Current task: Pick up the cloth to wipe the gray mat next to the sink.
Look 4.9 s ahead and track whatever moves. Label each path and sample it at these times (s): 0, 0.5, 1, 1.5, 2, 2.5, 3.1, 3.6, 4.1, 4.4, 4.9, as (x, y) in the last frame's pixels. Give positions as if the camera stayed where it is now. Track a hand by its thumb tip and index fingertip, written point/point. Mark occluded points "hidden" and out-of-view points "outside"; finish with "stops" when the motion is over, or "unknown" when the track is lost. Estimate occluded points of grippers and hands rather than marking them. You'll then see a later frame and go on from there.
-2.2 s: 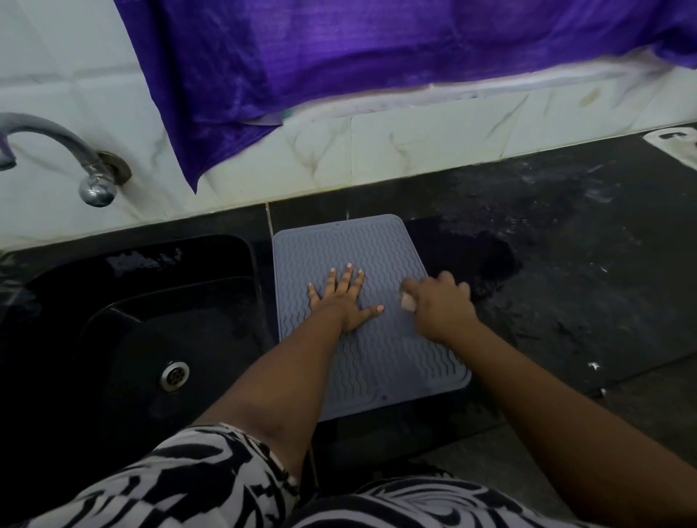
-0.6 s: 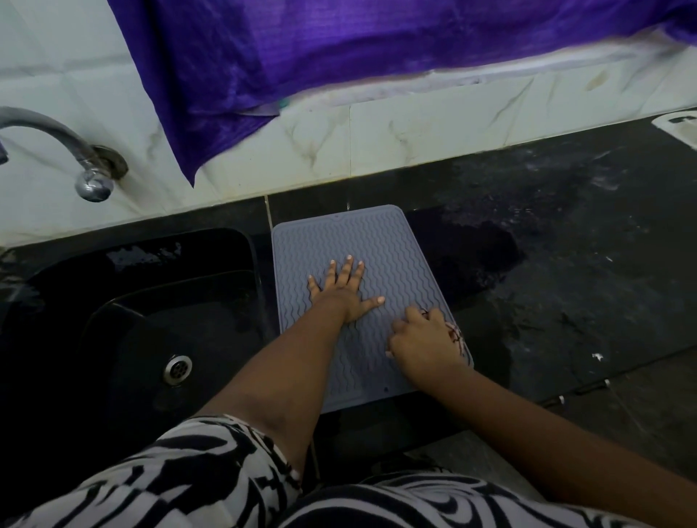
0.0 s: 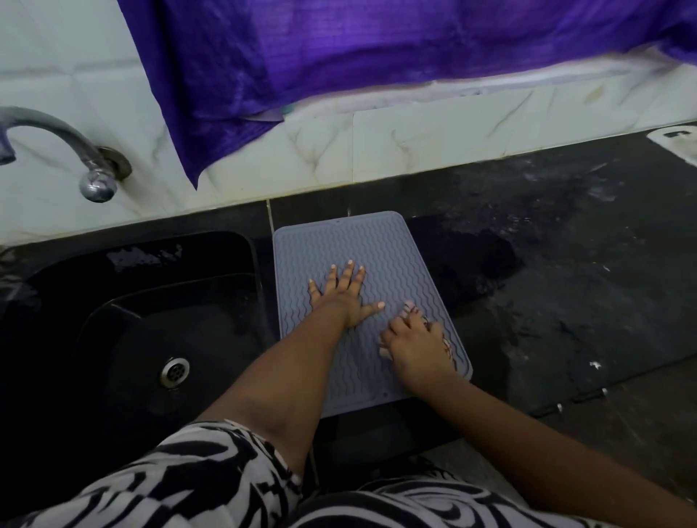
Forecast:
plaid cloth: (417, 334) (425, 327) (450, 321) (417, 197) (375, 224) (389, 256) (414, 361) (404, 299) (425, 308) (403, 211) (384, 230)
left hand: (384, 305)/(360, 267) (384, 305)/(360, 267) (380, 303)/(362, 266) (377, 264)/(362, 215) (361, 281)/(353, 219) (372, 246)/(355, 219) (368, 237)/(349, 214) (368, 275)/(366, 256) (371, 274)/(366, 254) (380, 266)/(364, 221) (374, 278)/(358, 220)
right hand: (383, 349)/(385, 337) (410, 320)/(411, 317) (450, 312)/(436, 306) (420, 194)/(401, 193) (366, 225)/(367, 217) (375, 263)/(379, 254) (406, 377)/(401, 359) (387, 304)/(390, 287) (411, 321)/(415, 313) (394, 224)/(406, 209) (378, 228)/(376, 225)

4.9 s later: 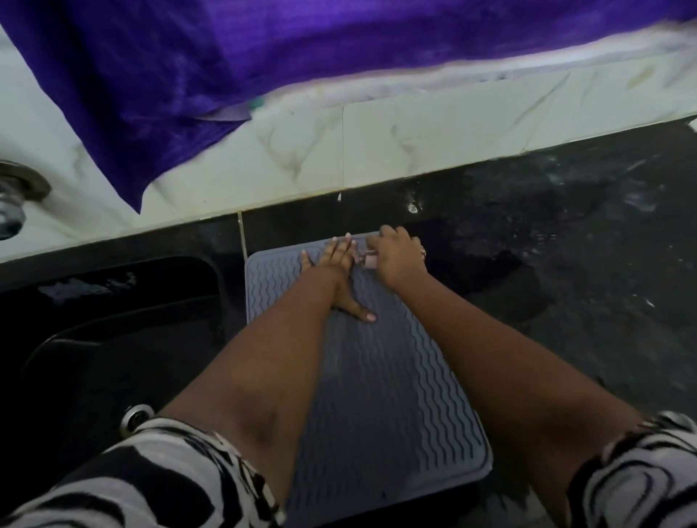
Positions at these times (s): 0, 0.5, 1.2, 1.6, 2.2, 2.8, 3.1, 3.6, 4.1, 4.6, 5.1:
plaid cloth: (383, 257) (421, 337) (454, 474) (449, 437) (428, 251) (399, 261) (442, 389) (412, 313) (459, 409) (459, 430) (436, 346)
left hand: (370, 320)/(350, 241) (376, 314)/(364, 259) (402, 359)/(381, 297) (404, 371)/(371, 302) (392, 312)/(367, 239) (388, 315)/(364, 235) (386, 312)/(363, 234) (388, 306)/(388, 273) (390, 308)/(389, 276) (397, 342)/(392, 304) (411, 364)/(407, 324)
right hand: (376, 256)/(372, 249) (412, 345)/(415, 340) (451, 487)/(439, 471) (438, 452)/(438, 420) (425, 263)/(431, 252) (388, 267)/(391, 253) (440, 393)/(438, 385) (405, 316)/(405, 304) (455, 424)/(448, 414) (442, 443)/(438, 418) (436, 362)/(432, 339)

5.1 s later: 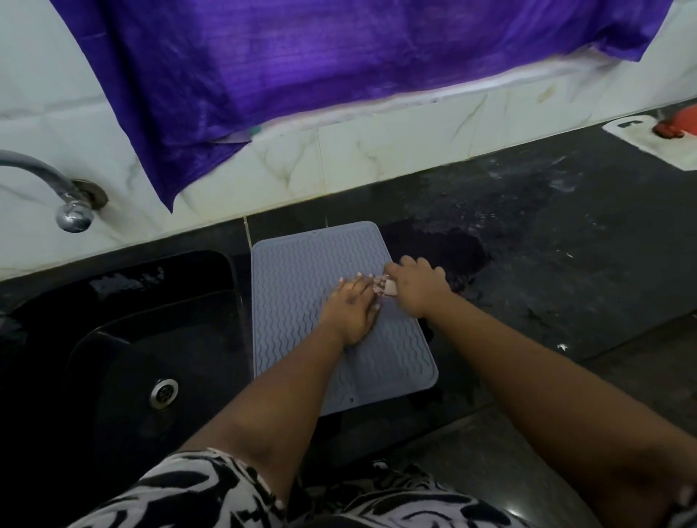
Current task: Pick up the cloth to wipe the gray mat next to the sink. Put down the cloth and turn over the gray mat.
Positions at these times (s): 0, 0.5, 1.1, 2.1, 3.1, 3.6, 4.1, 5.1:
plaid cloth: (394, 285) (435, 379) (416, 366) (447, 294) (456, 248) stops
gray ribbed mat: (334, 314) (334, 314) (334, 314) (334, 314) (334, 314) (331, 303) (305, 142) (349, 300)
left hand: (378, 303)/(375, 277) (375, 310)/(370, 285) (374, 307)/(366, 283) (443, 277)/(434, 275) (357, 371)/(331, 319) (306, 376)/(312, 359) (220, 79)/(228, 74) (322, 400)/(322, 384)
right hand: (393, 293)/(390, 279) (415, 387)/(407, 358) (411, 375)/(405, 345) (462, 283)/(453, 281) (380, 372)/(375, 346) (381, 370)/(371, 354) (371, 52)/(355, 54) (414, 364)/(396, 328)

